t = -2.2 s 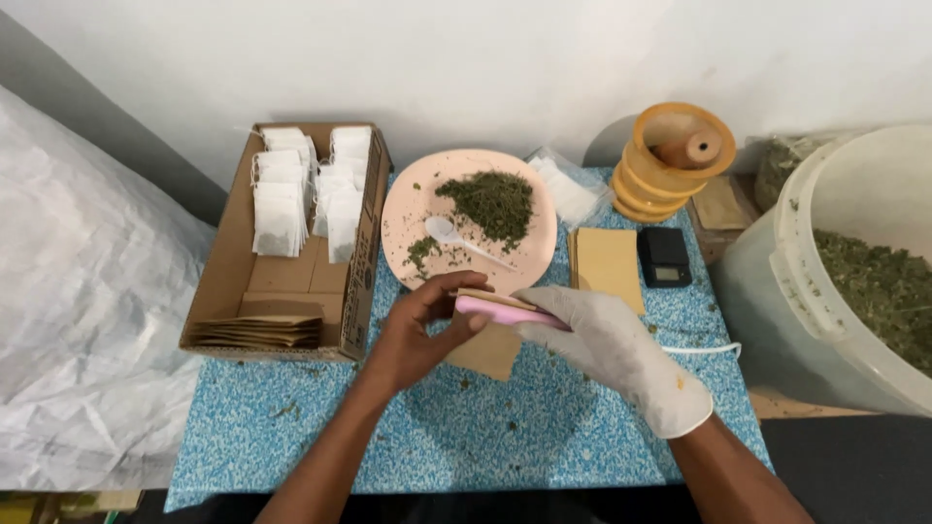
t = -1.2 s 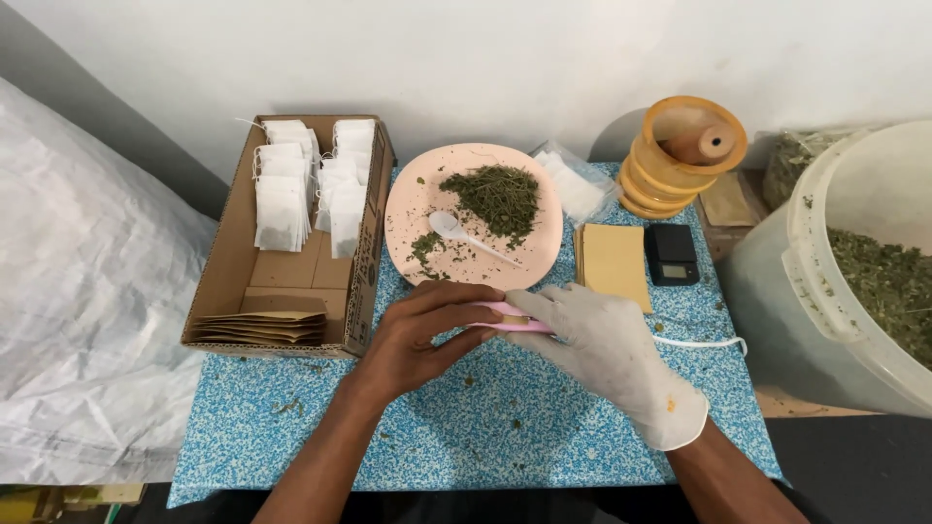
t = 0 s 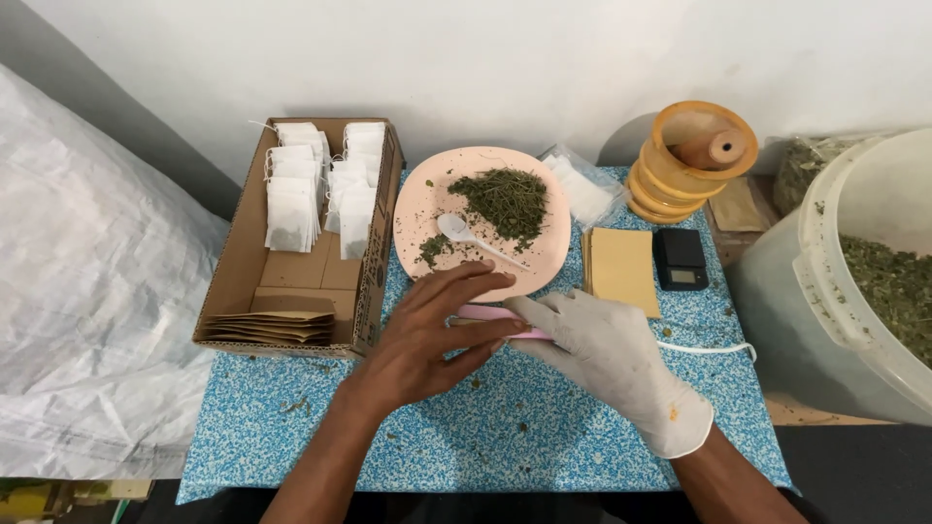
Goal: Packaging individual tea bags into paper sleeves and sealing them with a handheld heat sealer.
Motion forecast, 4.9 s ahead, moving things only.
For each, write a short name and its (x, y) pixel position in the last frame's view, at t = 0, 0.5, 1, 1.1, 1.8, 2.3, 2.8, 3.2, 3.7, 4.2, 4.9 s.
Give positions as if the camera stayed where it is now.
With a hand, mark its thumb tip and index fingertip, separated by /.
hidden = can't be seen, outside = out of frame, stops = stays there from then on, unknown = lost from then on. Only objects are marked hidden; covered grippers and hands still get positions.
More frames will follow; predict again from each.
brown paper sleeve: (492, 325) (514, 321) (498, 331) (495, 339) (490, 348) (492, 349) (485, 348) (486, 347) (488, 348) (491, 352) (499, 348)
left hand: (499, 341)/(518, 333) (496, 333)/(506, 327) (475, 319)/(470, 265) (484, 323)/(482, 262) (497, 315)/(505, 300) (503, 307)/(504, 318) (492, 299)/(492, 315) (490, 304)/(491, 315) (494, 310)/(497, 316) (503, 315)/(505, 321) (504, 326)/(511, 302)
right hand: (515, 340)/(510, 309) (517, 337)/(509, 302) (533, 329)/(528, 291) (529, 332)/(523, 289) (524, 339)/(520, 301) (522, 338)/(519, 302) (540, 336)/(531, 303) (532, 336)/(528, 302) (538, 340)/(528, 304) (530, 340)/(499, 292) (531, 351)/(518, 313)

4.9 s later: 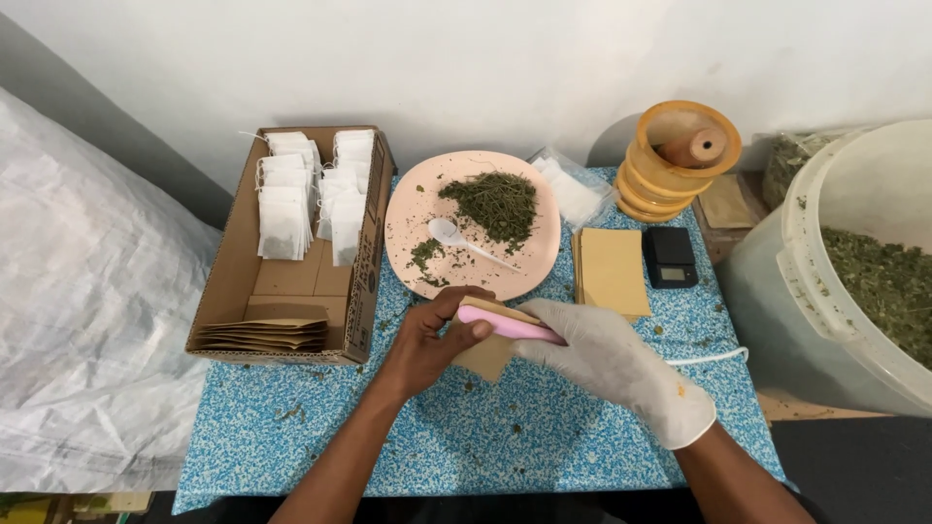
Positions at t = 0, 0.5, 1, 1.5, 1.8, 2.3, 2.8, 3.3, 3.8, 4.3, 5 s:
pink handheld heat sealer: (513, 325) (510, 332) (516, 344) (513, 325) stops
left hand: (492, 326)/(499, 302) (492, 339)/(505, 312) (495, 357)/(525, 334) (495, 358)/(502, 346) (496, 351)/(503, 345) (496, 348)/(502, 346) (493, 346)/(493, 357) (487, 342)/(487, 360) (488, 341)/(487, 360) (489, 339)/(486, 360) (488, 336)/(481, 364)

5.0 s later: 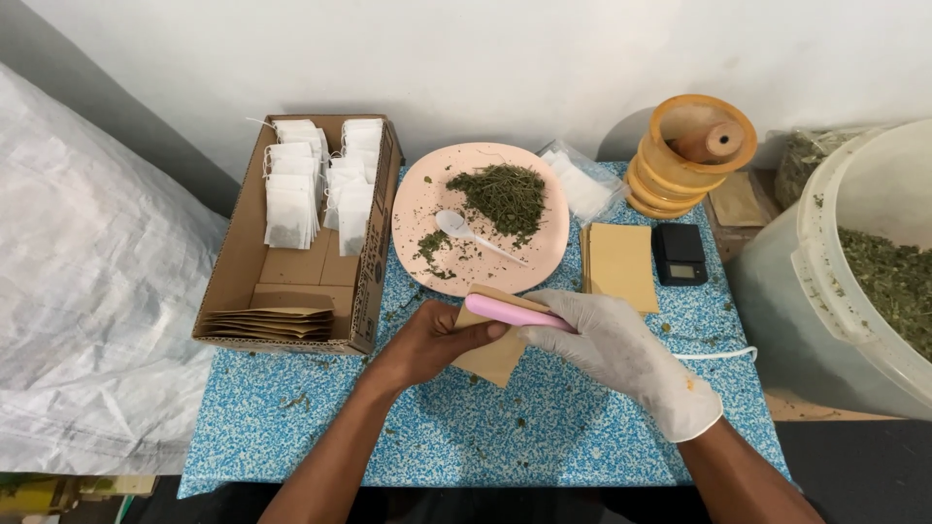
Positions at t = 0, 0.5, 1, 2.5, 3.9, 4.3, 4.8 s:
pink handheld heat sealer: (521, 313) (529, 307) (561, 300) (539, 342) stops
brown paper sleeve: (492, 338) (485, 331) (433, 279) (467, 281) (480, 326) (483, 350) (369, 261)
left hand: (495, 329)/(487, 357) (489, 328)/(486, 347) (444, 272)/(449, 297) (467, 278)/(488, 286) (467, 316)/(481, 311) (474, 324)/(492, 322) (347, 261)/(368, 251)
right hand: (525, 335)/(518, 302) (524, 335)/(518, 286) (560, 335)/(557, 272) (516, 302)/(512, 295) (525, 318)/(513, 301) (522, 333)/(521, 332) (544, 295)/(535, 273)

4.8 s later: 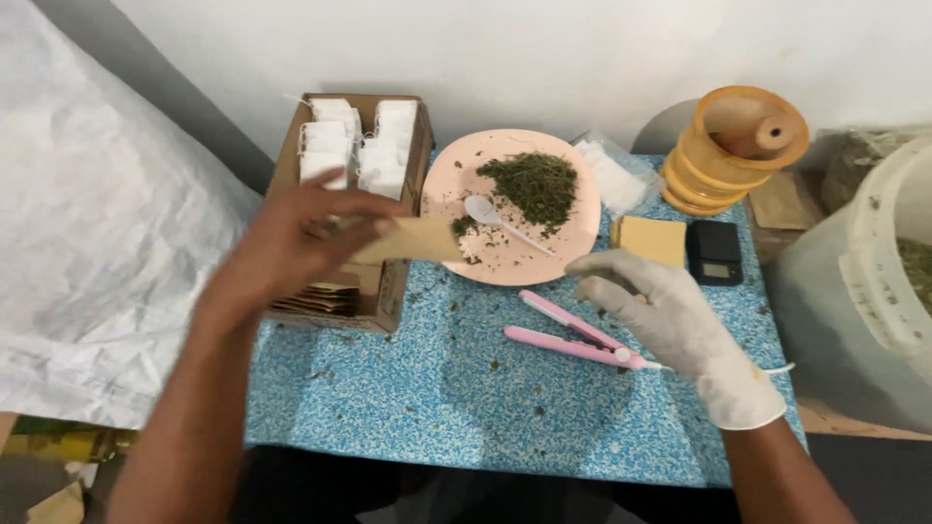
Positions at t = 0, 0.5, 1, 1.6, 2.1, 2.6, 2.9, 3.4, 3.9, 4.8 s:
brown paper sleeve: (406, 240) (305, 265) (315, 276) stops
white tea bag: (382, 182) (382, 182) (382, 182) (382, 182) (382, 182) (382, 182) (380, 200) (368, 192) (352, 146) (348, 152)
left hand: (383, 239)/(405, 231) (301, 250)/(310, 234) (305, 271)/(307, 262) (325, 269)/(334, 265) (338, 205)/(335, 209) (398, 212)/(356, 210) (386, 212)/(367, 210) (359, 187)/(353, 180) (347, 146)/(337, 142) (338, 151)/(298, 96)
right hand: (578, 285)/(569, 263) (573, 286)/(564, 266) (568, 288)/(558, 267) (563, 298)/(554, 277) (563, 297)/(555, 276) (561, 296)/(553, 279) (561, 296)/(554, 276) (560, 295)/(554, 275) (566, 288)/(557, 265) (567, 280)/(561, 254)

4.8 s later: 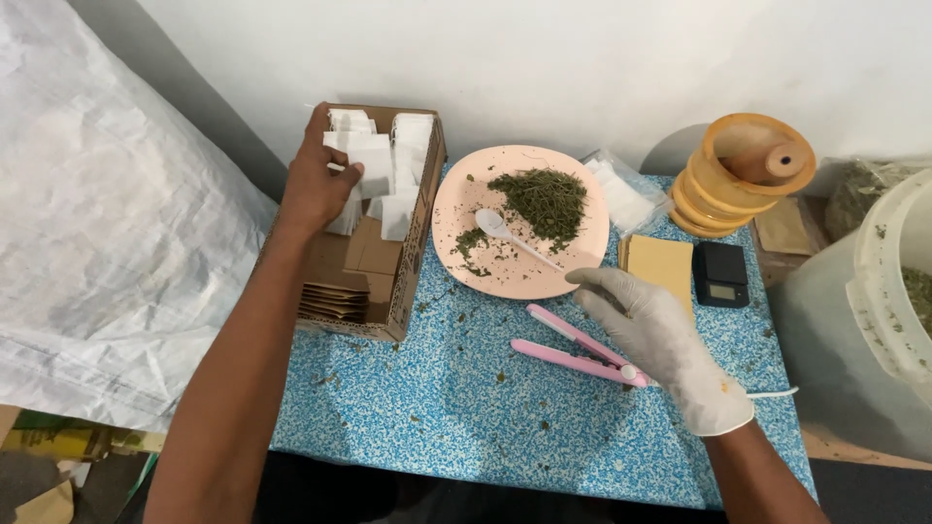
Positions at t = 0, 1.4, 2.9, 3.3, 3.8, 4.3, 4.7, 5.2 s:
pink handheld heat sealer: (574, 348) (574, 348) (574, 348) (574, 348) (575, 344) (622, 330) (611, 337) (581, 338)
white tea bag: (370, 166) (552, 329) (548, 325) (540, 329) (502, 291) (513, 305) (547, 339) (555, 350)
left hand: (354, 162)/(319, 108) (524, 330)/(549, 271) (524, 343)/(509, 324) (515, 342)/(528, 282) (476, 304)/(483, 250) (496, 321)/(498, 264) (524, 357)/(533, 295) (530, 362)/(546, 306)
right hand: (577, 298)/(571, 272) (542, 302)/(541, 290) (548, 323)/(553, 328) (556, 325)/(552, 318) (564, 384)/(580, 331) (626, 363)/(650, 361) (620, 362)/(601, 325) (585, 361)/(571, 329)

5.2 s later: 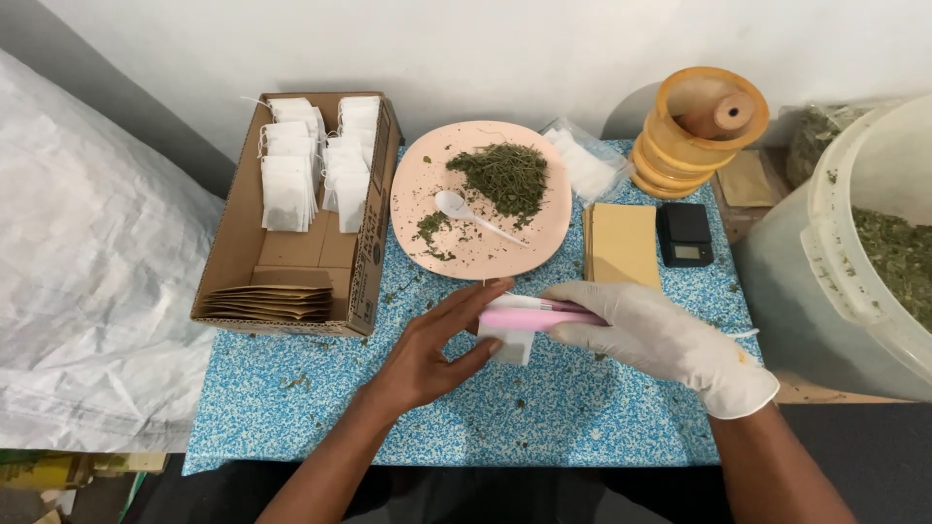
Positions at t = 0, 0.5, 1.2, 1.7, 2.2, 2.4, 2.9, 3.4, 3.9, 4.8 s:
pink handheld heat sealer: (542, 314) (539, 313) (536, 310) (525, 305) (523, 295) (523, 282) (531, 260) stops
white tea bag: (507, 330) (507, 331) (505, 327) (499, 314) (496, 299) (496, 293) (498, 265) (496, 267) stops
left hand: (493, 344)/(502, 285) (494, 343)/(506, 283) (491, 339)/(499, 279) (494, 330)/(472, 247) (488, 305)/(474, 262) (505, 304)/(501, 269) (506, 268)/(507, 243) (505, 269)/(507, 267) (513, 277)/(515, 271) (513, 282)/(515, 272)
right hand: (547, 337)/(533, 305) (547, 326)/(529, 300) (544, 332)/(526, 305) (537, 327)/(522, 297) (533, 322)/(520, 284) (532, 311)/(526, 273) (534, 282)/(541, 242) (529, 283)/(534, 241) (532, 284)/(535, 242) (530, 285)/(537, 250)

